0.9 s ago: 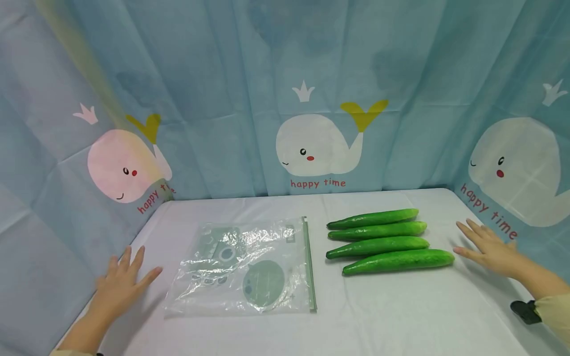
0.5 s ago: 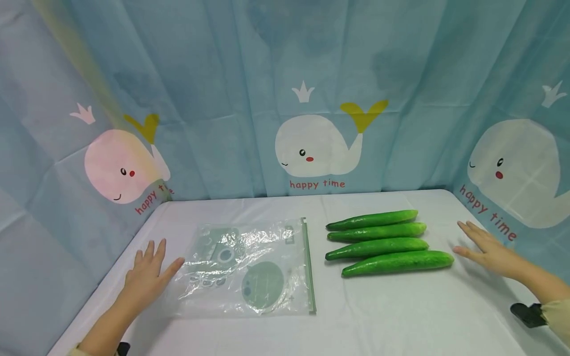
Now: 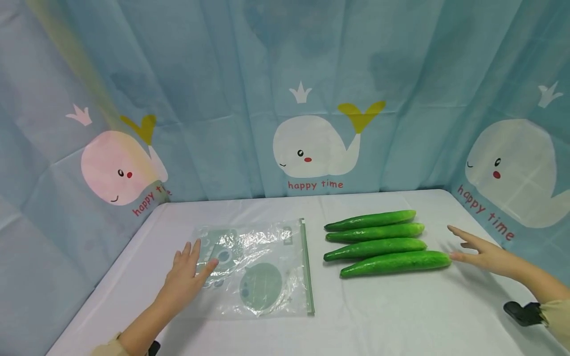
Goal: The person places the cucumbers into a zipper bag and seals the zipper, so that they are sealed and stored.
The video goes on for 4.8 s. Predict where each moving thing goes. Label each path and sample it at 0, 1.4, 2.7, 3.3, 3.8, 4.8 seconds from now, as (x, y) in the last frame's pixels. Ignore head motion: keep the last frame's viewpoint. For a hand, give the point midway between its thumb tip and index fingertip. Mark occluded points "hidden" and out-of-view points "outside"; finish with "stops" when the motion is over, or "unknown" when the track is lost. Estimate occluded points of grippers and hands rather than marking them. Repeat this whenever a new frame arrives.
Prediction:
clear zipper bag with green print: (244, 270) (242, 269) (236, 268) (232, 265) stops
green cucumber: (395, 263) (395, 263) (396, 262) (381, 252) (358, 241) (339, 234)
left hand: (199, 254) (294, 266) (292, 269) (288, 272) (284, 269) (286, 263)
right hand: (447, 240) (433, 251) (441, 259) (427, 247) (397, 239) (371, 229)

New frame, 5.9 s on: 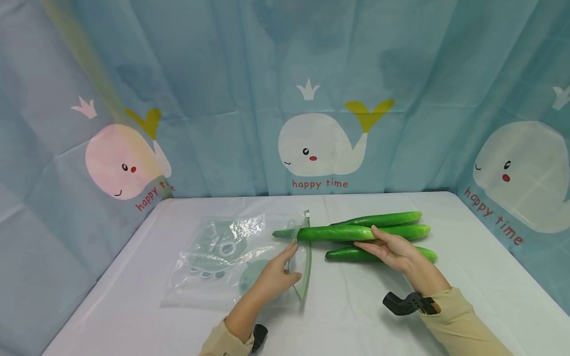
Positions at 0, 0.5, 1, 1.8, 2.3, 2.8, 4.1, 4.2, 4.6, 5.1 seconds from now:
green cucumber: (326, 233) (320, 234) (313, 232) (304, 232) (300, 231) hidden (272, 229) (270, 229) (263, 228) (256, 228)
right hand: (366, 230) (361, 230) (355, 231) (343, 232) (337, 233) unknown

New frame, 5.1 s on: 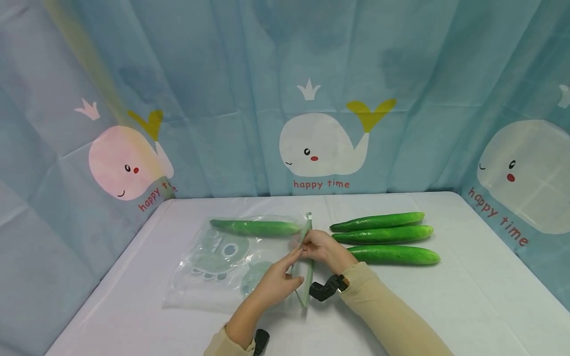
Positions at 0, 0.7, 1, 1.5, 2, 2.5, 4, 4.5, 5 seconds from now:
green cucumber: (384, 254) (384, 254) (384, 254) (384, 254) (384, 254) (383, 255) (369, 249) (352, 250) (332, 251)
right hand: (294, 237) (338, 233) (364, 233) (404, 249) (411, 258) (414, 259) (411, 248) (386, 248) (367, 248)

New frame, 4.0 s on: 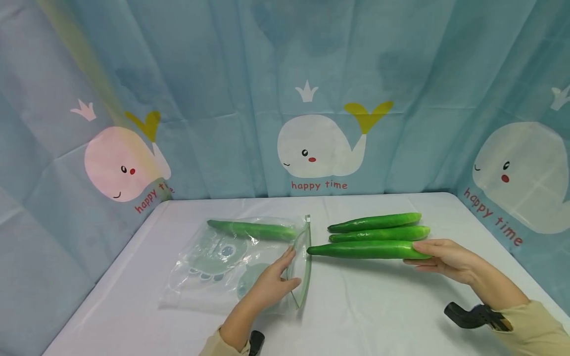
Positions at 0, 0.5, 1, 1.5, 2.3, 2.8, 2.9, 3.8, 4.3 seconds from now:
green cucumber: (369, 249) (351, 250) (332, 250) (321, 250) (304, 247) (291, 247) (289, 247) (272, 246) (267, 246)
right hand: (409, 249) (383, 248) (365, 249) (354, 248) (335, 250) (328, 252) (328, 252) (309, 258) (304, 256)

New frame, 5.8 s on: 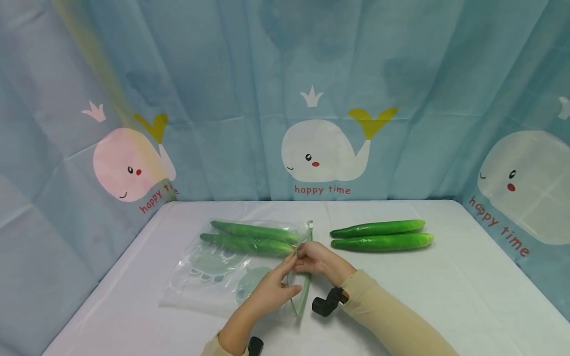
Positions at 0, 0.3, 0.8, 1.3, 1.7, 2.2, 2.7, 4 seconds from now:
right hand: (291, 255) (289, 257) (314, 252) (350, 238) (373, 239) (391, 244) (395, 246) (399, 256)

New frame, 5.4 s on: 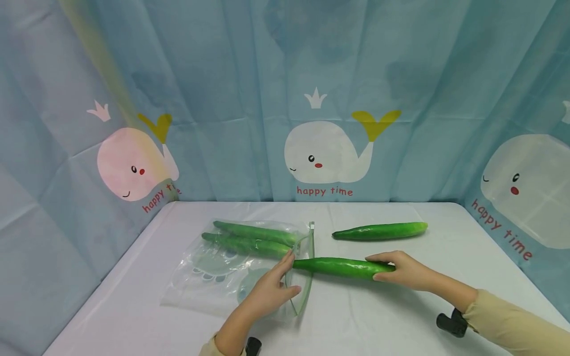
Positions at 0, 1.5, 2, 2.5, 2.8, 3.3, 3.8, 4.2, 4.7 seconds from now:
green cucumber: (345, 267) (321, 267) (311, 265) (296, 267) (290, 266) (278, 264) (267, 261) (258, 261) (249, 260)
right hand: (364, 272) (337, 264) (333, 266) (320, 272) (315, 271) (304, 269) (296, 268) (292, 269) (289, 269)

